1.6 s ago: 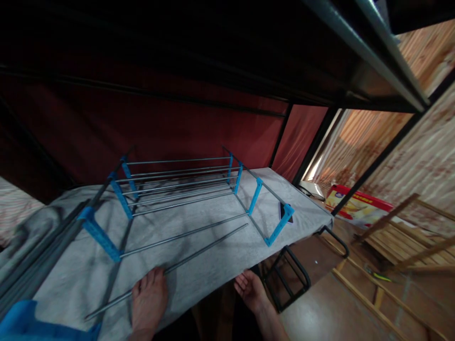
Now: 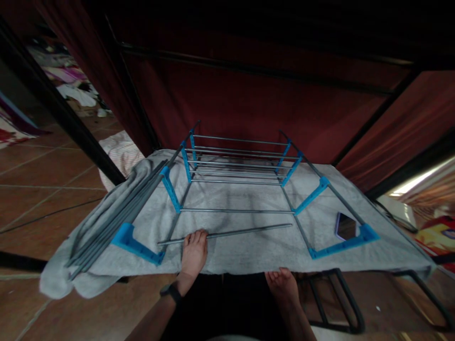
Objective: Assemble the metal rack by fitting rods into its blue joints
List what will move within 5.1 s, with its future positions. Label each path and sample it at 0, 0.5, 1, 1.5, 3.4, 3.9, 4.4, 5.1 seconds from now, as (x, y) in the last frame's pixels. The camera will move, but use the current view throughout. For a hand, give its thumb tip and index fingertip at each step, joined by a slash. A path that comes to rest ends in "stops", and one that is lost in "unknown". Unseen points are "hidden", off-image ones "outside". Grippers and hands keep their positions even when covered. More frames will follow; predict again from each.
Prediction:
gray metal rod: (227, 234) (227, 234) (235, 235) (234, 230) (230, 225) (232, 222) (234, 226) (234, 227)
left hand: (203, 241)/(208, 234) (205, 241)/(210, 237) (207, 240)/(212, 237) (197, 237)/(200, 232) (187, 216)/(186, 219) (190, 213)/(189, 221) (200, 215)/(195, 219) (216, 221)/(211, 223)
right hand: (274, 266)/(281, 277) (275, 278)/(274, 279) (289, 232)/(291, 231) (292, 223)/(294, 224) (292, 238)/(286, 224) unknown

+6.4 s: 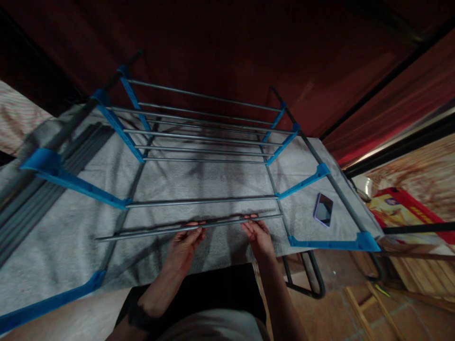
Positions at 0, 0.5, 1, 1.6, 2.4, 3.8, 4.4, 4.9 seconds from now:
gray metal rod: (208, 224) (213, 226) (209, 229) (203, 229) (194, 144) (207, 218) (209, 218) (209, 220)
left hand: (202, 230)/(196, 226) (215, 230)/(208, 227) (221, 231)/(216, 227) (230, 228)/(226, 224) (208, 210)/(202, 169) (197, 221)/(202, 220) (193, 224)/(198, 223) (195, 226)/(200, 223)
right hand: (250, 221)/(253, 217) (245, 223)/(247, 221) (235, 226)/(237, 224) (241, 222)/(242, 220) (241, 230)/(239, 227) (270, 207)/(270, 208) (272, 206)/(272, 210) (264, 212)/(266, 211)

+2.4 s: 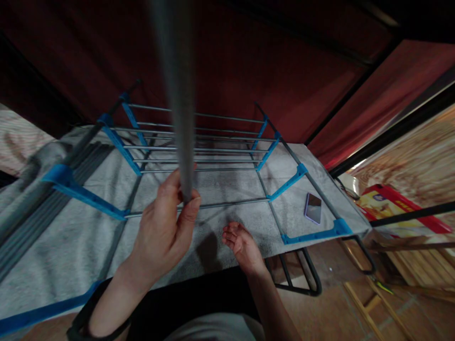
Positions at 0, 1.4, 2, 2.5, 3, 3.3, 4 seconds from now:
gray metal rod: (185, 152) (203, 223) (205, 224) (205, 226) stops
left hand: (198, 203)/(192, 170) (193, 226)/(198, 226) (189, 230)/(195, 229) (192, 232)/(196, 230) (192, 235)/(196, 234) (193, 235)/(198, 233) (185, 236)/(190, 233)
right hand: (233, 229)/(232, 227) (262, 209)/(262, 210) (263, 208)/(264, 212) (256, 213)/(259, 213) stops

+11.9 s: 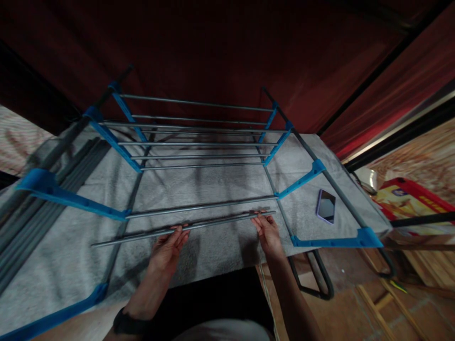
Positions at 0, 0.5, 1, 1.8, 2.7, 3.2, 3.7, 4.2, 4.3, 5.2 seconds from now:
left hand: (183, 230)/(178, 228) (193, 231)/(186, 229) (195, 231)/(189, 230) (135, 233)/(141, 235) (126, 234)/(125, 234) (129, 234)/(123, 236) (133, 235)/(128, 236) (170, 232)/(161, 239) (178, 231)/(169, 237) (218, 228)/(212, 225)
right hand: (259, 215)/(262, 214) (245, 219)/(249, 217) (240, 221)/(245, 219) (243, 223)/(247, 221) (258, 219)/(259, 218) (273, 218)/(275, 215) (284, 217)/(283, 215) (271, 213)/(276, 214) (264, 215)/(269, 213) (236, 223)/(241, 218)

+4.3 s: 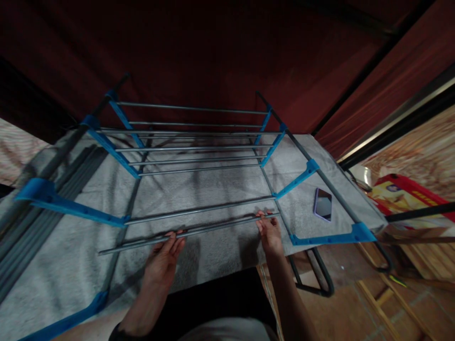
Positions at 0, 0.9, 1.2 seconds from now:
left hand: (178, 235)/(169, 241) (218, 230)/(212, 228) (215, 232)/(208, 231)
right hand: (262, 215)/(268, 214) (236, 224)/(241, 219) (240, 224)/(242, 222)

